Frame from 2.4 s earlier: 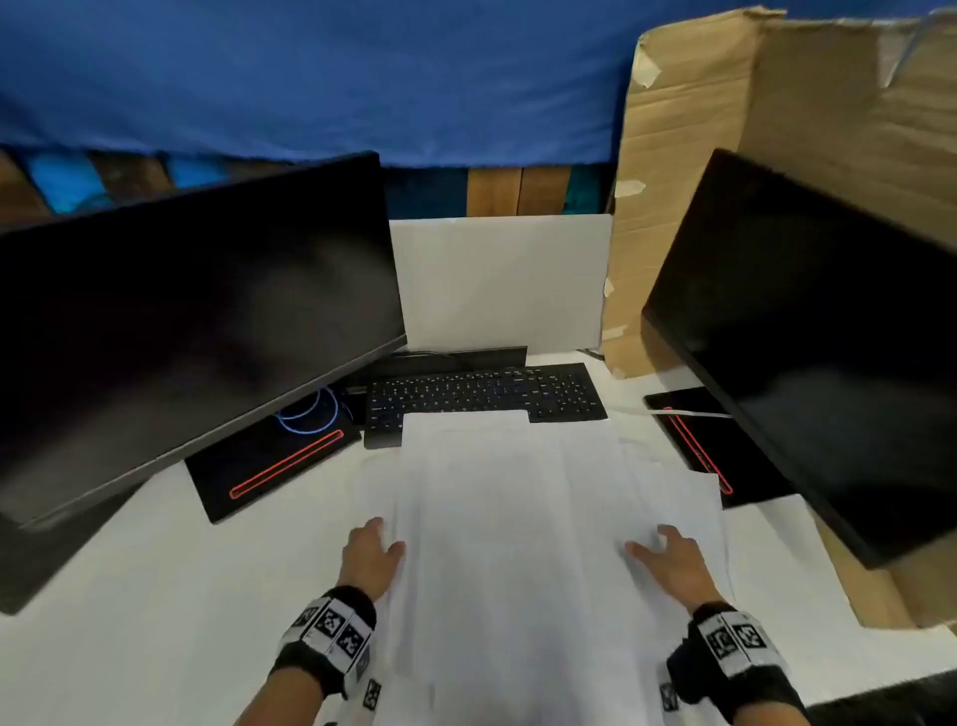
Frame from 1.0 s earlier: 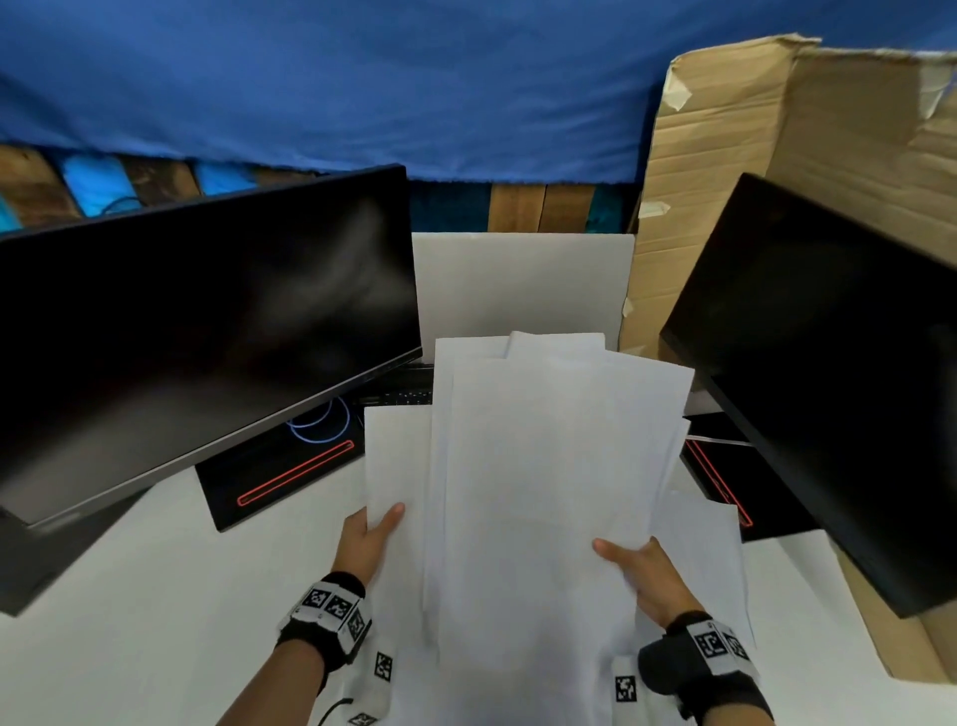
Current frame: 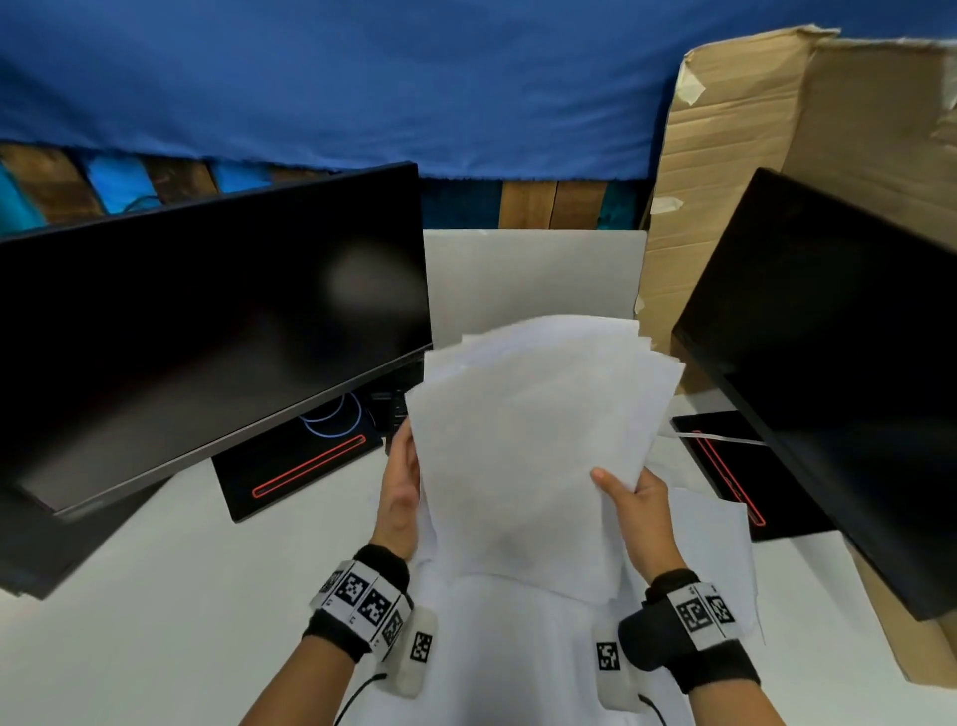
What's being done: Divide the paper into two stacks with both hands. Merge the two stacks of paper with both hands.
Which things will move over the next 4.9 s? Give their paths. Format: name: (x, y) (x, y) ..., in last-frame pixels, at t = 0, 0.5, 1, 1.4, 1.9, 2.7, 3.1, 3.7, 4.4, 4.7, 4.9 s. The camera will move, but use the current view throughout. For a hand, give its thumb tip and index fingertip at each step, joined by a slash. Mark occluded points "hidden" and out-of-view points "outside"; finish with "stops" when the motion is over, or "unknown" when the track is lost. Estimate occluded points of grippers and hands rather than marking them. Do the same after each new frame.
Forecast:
stack of white paper sheets: (531, 457) (523, 474) (501, 476) (488, 476) (480, 480) (407, 442) (409, 447) (411, 457) (514, 423) (516, 482) (509, 459)
left hand: (436, 462)/(435, 412) (461, 477)/(453, 425) (444, 496)/(439, 450) (422, 468)/(430, 450) (437, 486)/(426, 447) (372, 496)/(366, 489) (376, 497)/(371, 491) (368, 495)/(365, 487) (442, 442)/(442, 422) (456, 468)/(452, 446) (448, 446)/(436, 427)
right hand: (593, 468)/(593, 456) (596, 478)/(592, 442) (562, 492)/(565, 456) (545, 487)/(549, 467) (533, 484)/(542, 462) (633, 592)/(651, 585) (687, 519)/(692, 521) (783, 430)/(791, 421) (581, 456)/(605, 424) (576, 467)/(587, 432) (601, 434)/(626, 399)

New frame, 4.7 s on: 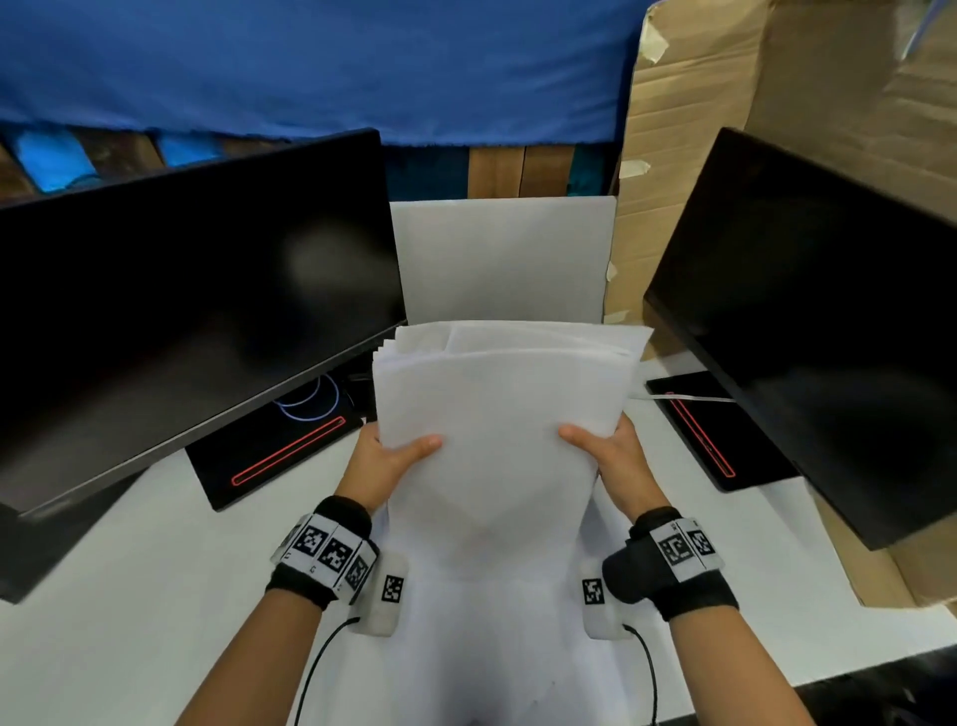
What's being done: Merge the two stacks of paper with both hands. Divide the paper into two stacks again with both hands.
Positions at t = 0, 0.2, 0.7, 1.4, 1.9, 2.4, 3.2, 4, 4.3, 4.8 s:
stack of white paper sheets: (498, 449) (489, 428) (469, 418) (466, 418) (608, 380) (598, 392) (597, 405) (467, 385) (485, 425) (467, 395)
left hand: (437, 440)/(432, 418) (428, 418)/(415, 401) (419, 426)/(410, 383) (416, 395)/(399, 363) (378, 543)/(310, 530) (427, 543)/(413, 532) (284, 425)/(275, 423) (334, 363)/(329, 349) (373, 382)/(371, 370) (394, 390)/(374, 355)
right hand: (555, 431)/(564, 397) (578, 397)/(601, 362) (534, 388)/(558, 337) (527, 362)/(536, 335) (639, 424)/(643, 413) (613, 457)/(621, 451) (640, 442)/(643, 442) (579, 378)/(571, 369) (572, 389)/(570, 397) (536, 406)/(541, 369)

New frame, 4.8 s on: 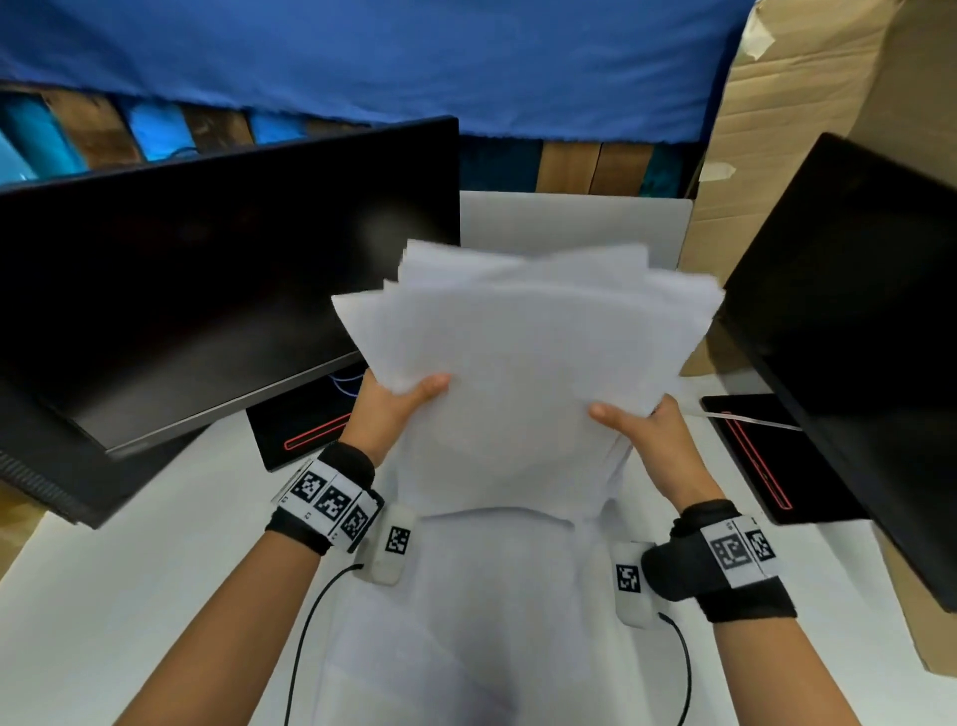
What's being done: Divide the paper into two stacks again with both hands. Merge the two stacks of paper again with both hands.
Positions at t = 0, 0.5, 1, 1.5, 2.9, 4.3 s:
stack of white paper sheets: (520, 389) (517, 427) (517, 428) (513, 431) (670, 399) (503, 406)
left hand: (451, 376)/(433, 340) (443, 358)/(453, 337) (476, 425)/(463, 392) (467, 409)/(449, 380) (382, 441)/(376, 425) (451, 345)/(443, 317)
right hand: (589, 408)/(598, 372) (612, 347)/(600, 355) (557, 426)/(572, 404) (558, 432)/(575, 406) (702, 434)/(705, 432) (564, 364)/(576, 340)

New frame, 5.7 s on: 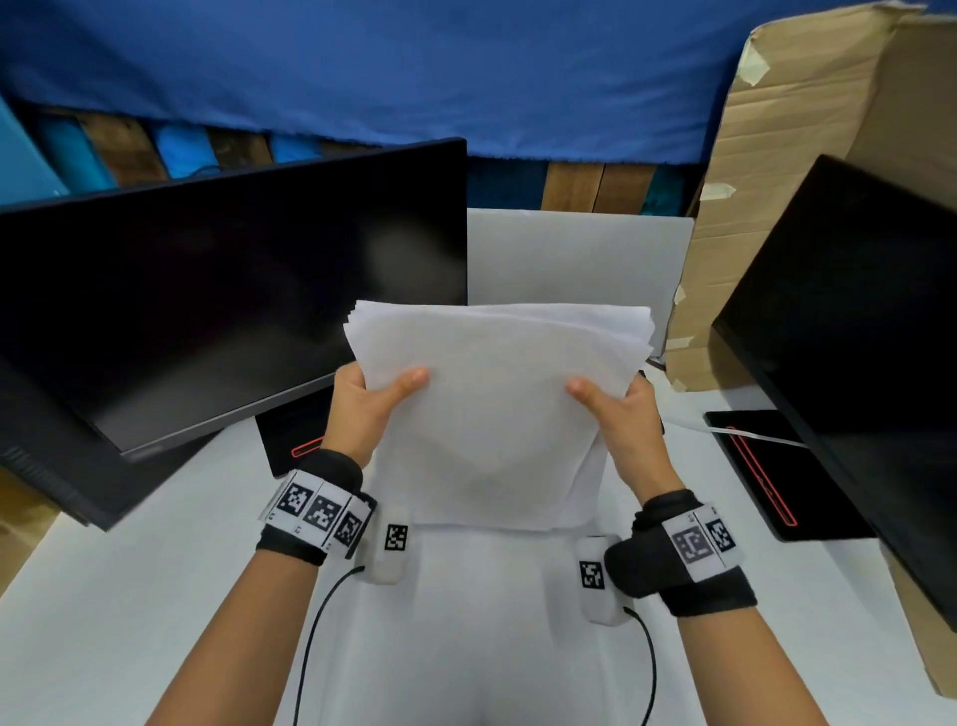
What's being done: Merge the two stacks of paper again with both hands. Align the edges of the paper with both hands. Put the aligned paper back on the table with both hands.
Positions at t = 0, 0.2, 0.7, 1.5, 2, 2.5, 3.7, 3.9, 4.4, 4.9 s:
stack of white paper sheets: (493, 416) (493, 442) (505, 427) (505, 447) (505, 446) (499, 449) (559, 414) (539, 462) (535, 384) (518, 442)
left hand: (428, 371)/(420, 356) (434, 400)/(428, 368) (440, 382)/(433, 342) (425, 345)/(446, 337) (456, 403)/(448, 376) (454, 424)/(442, 384) (421, 398)/(414, 376) (406, 383)/(409, 372) (432, 413)/(430, 402) (425, 439)/(421, 425)
right hand: (568, 379)/(581, 360) (563, 370)/(571, 348) (572, 369)/(597, 341) (616, 346)/(606, 346) (581, 377)/(587, 359) (564, 408)/(573, 378) (678, 379)/(675, 368) (649, 431)/(650, 410) (633, 421)/(643, 407) (612, 442)/(616, 427)

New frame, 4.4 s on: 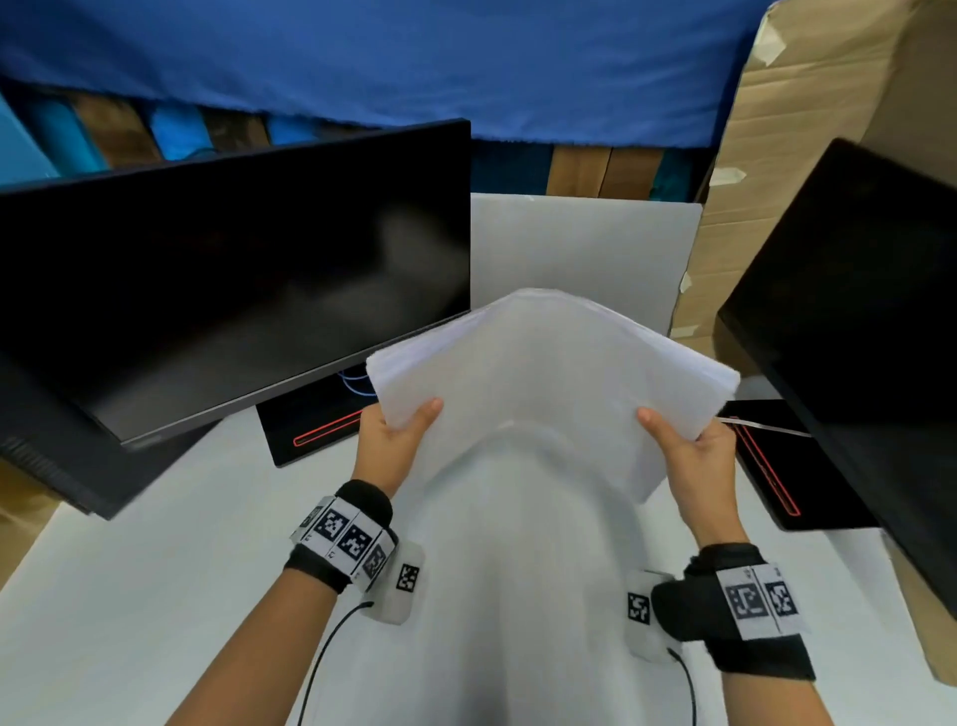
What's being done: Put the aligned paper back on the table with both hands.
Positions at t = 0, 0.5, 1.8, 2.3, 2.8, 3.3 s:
stack of white paper sheets: (541, 374) (523, 432) (512, 461) (505, 414) (506, 431) (484, 547)
left hand: (436, 403)/(434, 392) (429, 430)/(425, 415) (467, 419)/(468, 381) (453, 390)/(440, 354) (458, 444)/(449, 404) (427, 531)/(420, 506)
right hand: (641, 412)/(652, 398) (618, 433)/(623, 418) (577, 409)/(580, 377) (593, 358)/(591, 358) (546, 446)/(553, 417) (541, 528)/(548, 503)

